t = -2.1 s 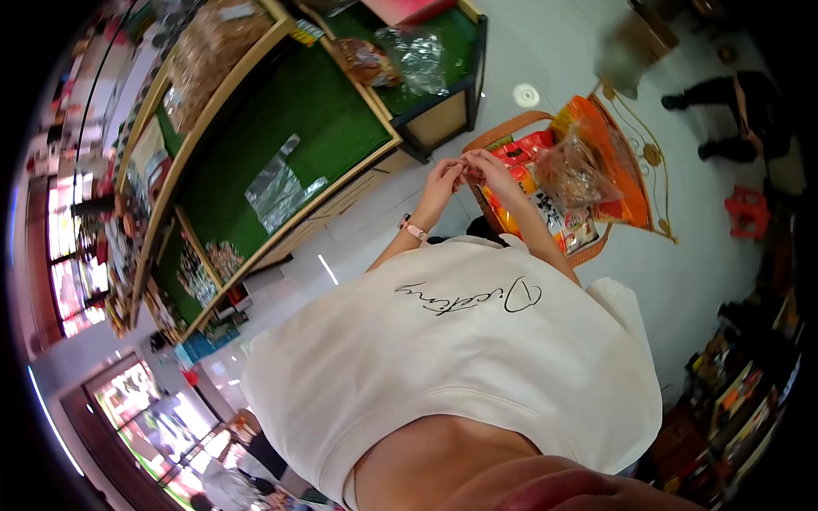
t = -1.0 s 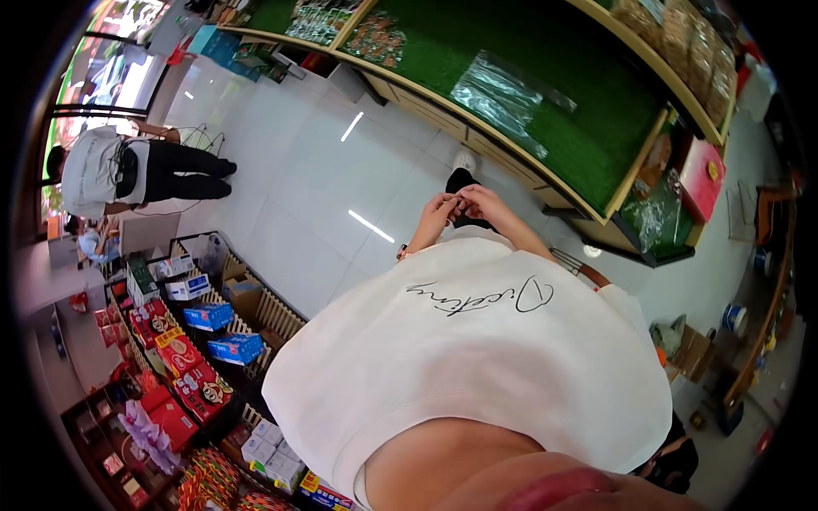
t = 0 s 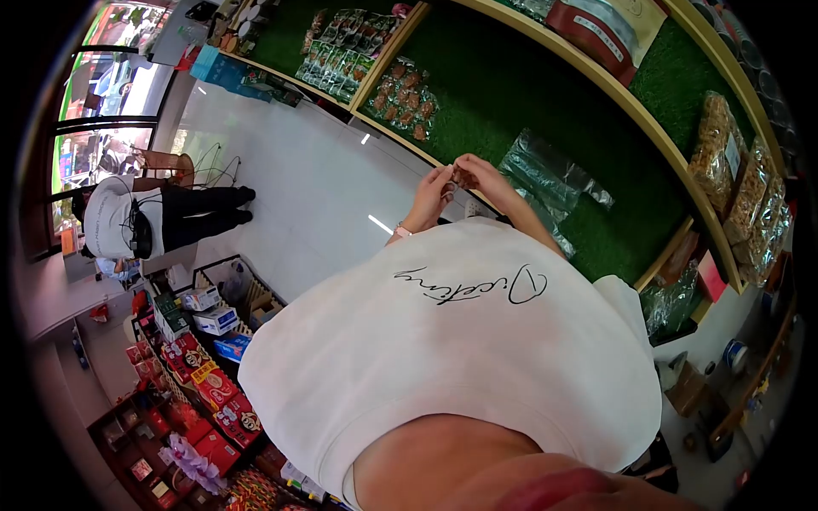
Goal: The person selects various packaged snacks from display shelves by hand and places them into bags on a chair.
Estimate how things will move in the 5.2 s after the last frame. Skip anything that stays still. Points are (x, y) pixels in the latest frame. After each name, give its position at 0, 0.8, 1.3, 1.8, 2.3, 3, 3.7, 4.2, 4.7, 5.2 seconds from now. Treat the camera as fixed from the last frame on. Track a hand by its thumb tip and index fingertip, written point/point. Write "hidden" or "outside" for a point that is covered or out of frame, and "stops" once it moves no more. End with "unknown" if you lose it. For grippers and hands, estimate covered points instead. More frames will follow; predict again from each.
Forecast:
left hand: (448, 169)/(454, 171) (383, 50)/(377, 22) (322, 37)/outside (305, 50)/(320, 17) (371, 91)/(377, 59) (393, 116)/(397, 95) (384, 132)/(381, 114) (387, 113)/(382, 117) (399, 119)/(399, 123) (406, 126)/(405, 124)
right hand: (464, 161)/(459, 168) (476, 27)/(417, 48) (408, 7)/(339, 23) (360, 18)/(304, 37) (390, 97)/(391, 67) (437, 116)/(447, 92) (447, 106)/(454, 90) (461, 122)/(462, 114) (423, 129)/(437, 127) (423, 131)/(427, 131)

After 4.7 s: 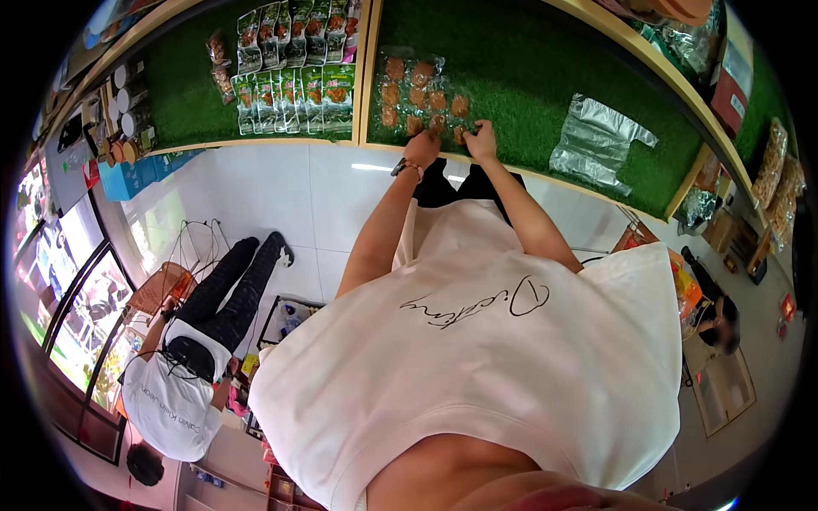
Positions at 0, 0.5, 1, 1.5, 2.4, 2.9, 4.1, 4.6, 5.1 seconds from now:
small brown snack in clear wrapper: (459, 134) (470, 147) (573, 232) (615, 326) (642, 346) (665, 336) (681, 337) hidden hidden
left hand: (437, 137)/(434, 138) (457, 147)/(448, 140) (580, 237)/(567, 232) (615, 330)/(605, 326) (643, 351)/(638, 346) (670, 340)/(664, 337) (686, 340)/(683, 339) (686, 321)/(684, 318) (674, 320)/(674, 315)
right hand: (466, 132)/(479, 122) (476, 143)/(479, 140) (585, 241)/(584, 230) (622, 340)/(618, 332) (641, 354)/(637, 351) (665, 341)/(664, 338) (684, 340)/(684, 337) (689, 322)/(688, 320) (689, 310)/(686, 309)

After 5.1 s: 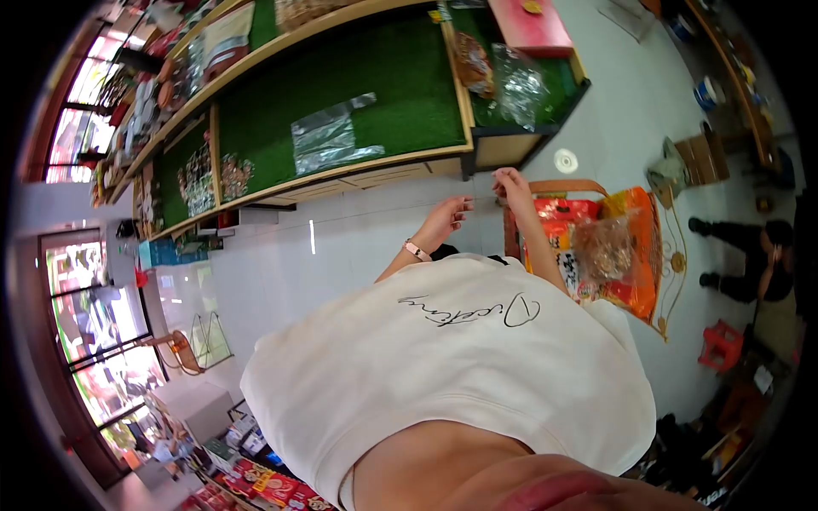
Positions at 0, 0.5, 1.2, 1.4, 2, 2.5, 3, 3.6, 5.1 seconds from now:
small brown snack in clear wrapper: hidden hidden hidden hidden (245, 184) (245, 184) (245, 184) (240, 184) (301, 242)
left hand: (461, 200)/(471, 200) (327, 231)/(335, 223) (260, 246)/(264, 239) (245, 242)/(251, 236) (224, 216)/(229, 211) (224, 188)/(228, 188) (235, 180)/(239, 183) (233, 175)/(238, 177) (285, 245)/(286, 250)
right hand: (501, 172)/(496, 175) (332, 197)/(333, 201) (255, 222)/(259, 225) (224, 220)/(227, 223) (224, 201)/(227, 204) (222, 183)/(225, 185) (239, 181)/(247, 174) (238, 180)/(244, 171) (287, 252)/(283, 258)

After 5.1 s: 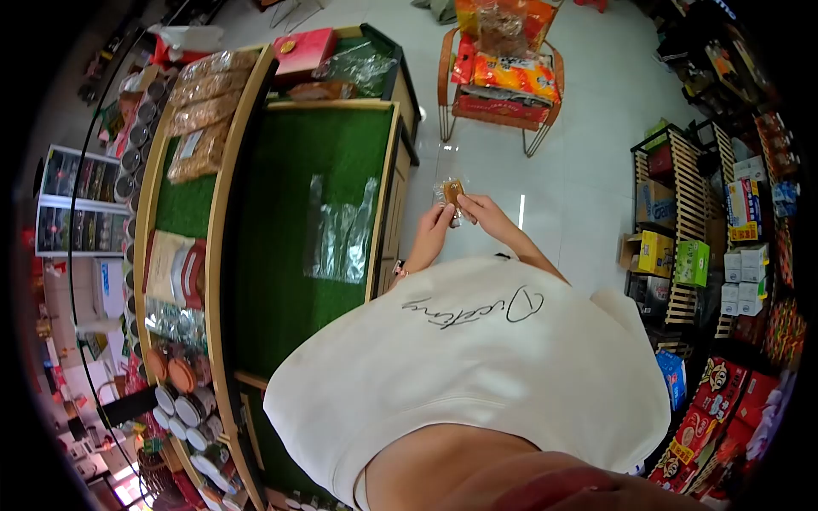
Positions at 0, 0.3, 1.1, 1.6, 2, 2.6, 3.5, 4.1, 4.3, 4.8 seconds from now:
small brown snack in clear wrapper: (452, 193) (471, 165) (458, 19) outside outside hidden hidden hidden hidden hidden
left hand: (451, 208)/(456, 216) (472, 175)/(477, 187) (458, 17)/(458, 28) outside/(491, 1) outside (451, 66)/(456, 67) (376, 205)/(375, 200) (402, 300)/(397, 294) (401, 323)/(398, 317) (356, 383)/(354, 375)
right hand: (461, 196)/(465, 215) (483, 164)/(481, 184) (466, 16)/(462, 27) outside outside (456, 29)/(454, 33) (366, 171)/(370, 177) (371, 265)/(375, 267) (365, 306)/(369, 307) (338, 346)/(343, 347)

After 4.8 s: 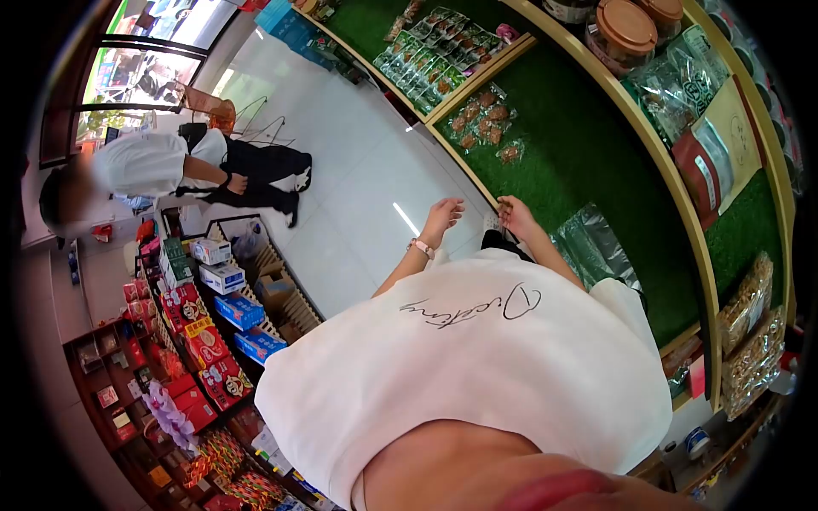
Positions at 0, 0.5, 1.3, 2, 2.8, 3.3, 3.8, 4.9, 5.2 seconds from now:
small brown snack in clear wrapper: (510, 153) (510, 153) (508, 152) (512, 171) (507, 358) (487, 430) (522, 471) (563, 508) outside
left hand: (454, 201)/(463, 202) (479, 188)/(485, 192) (499, 151)/(501, 150) (508, 167)/(501, 171) (508, 346)/(498, 342) (490, 425)/(483, 417) (523, 469)/(519, 458) (560, 509)/(557, 505) outside/(564, 510)
right hand: (505, 196)/(499, 199) (509, 177)/(504, 179) (506, 158)/(514, 167) (509, 180)/(507, 181) (500, 361)/(491, 347) (481, 428)/(474, 416) (516, 471)/(511, 461) (556, 507)/(555, 500) outside

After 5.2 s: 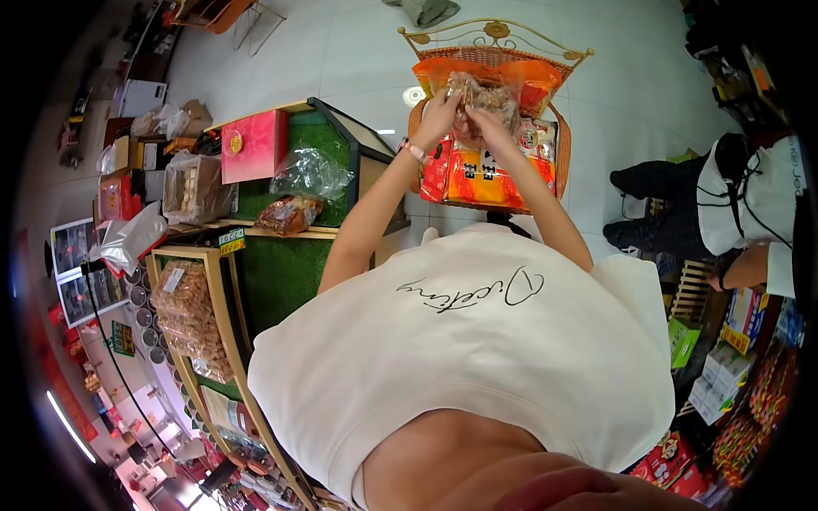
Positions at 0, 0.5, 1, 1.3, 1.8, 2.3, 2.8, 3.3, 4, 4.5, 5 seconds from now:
small brown snack in clear wrapper: (460, 100) (488, 100) hidden hidden hidden hidden hidden hidden hidden hidden hidden
small brown snack in clear wrapper: (347, 426) (347, 426) (347, 426) (347, 426) (347, 426) (347, 426) (347, 426) (347, 426) (347, 426) (344, 426) (325, 434)
left hand: (458, 93)/(460, 100) (485, 98)/(485, 92) (397, 164)/(402, 158) (413, 317)/(416, 312) (429, 371)/(432, 365) (431, 400)/(430, 393) (372, 421)/(373, 416) (358, 422)/(360, 417) (349, 431)/(350, 429) (346, 427)/(347, 424) (327, 436)/(335, 435)
right hand: (470, 109)/(465, 120) (498, 128)/(492, 132) (460, 154)/(458, 161) (400, 206)/(400, 211) (356, 324)/(359, 327) (370, 396)/(375, 395) (332, 422)/(336, 422) (328, 408)/(331, 409) (343, 427)/(345, 423) (343, 428)/(344, 422) (320, 435)/(325, 434)

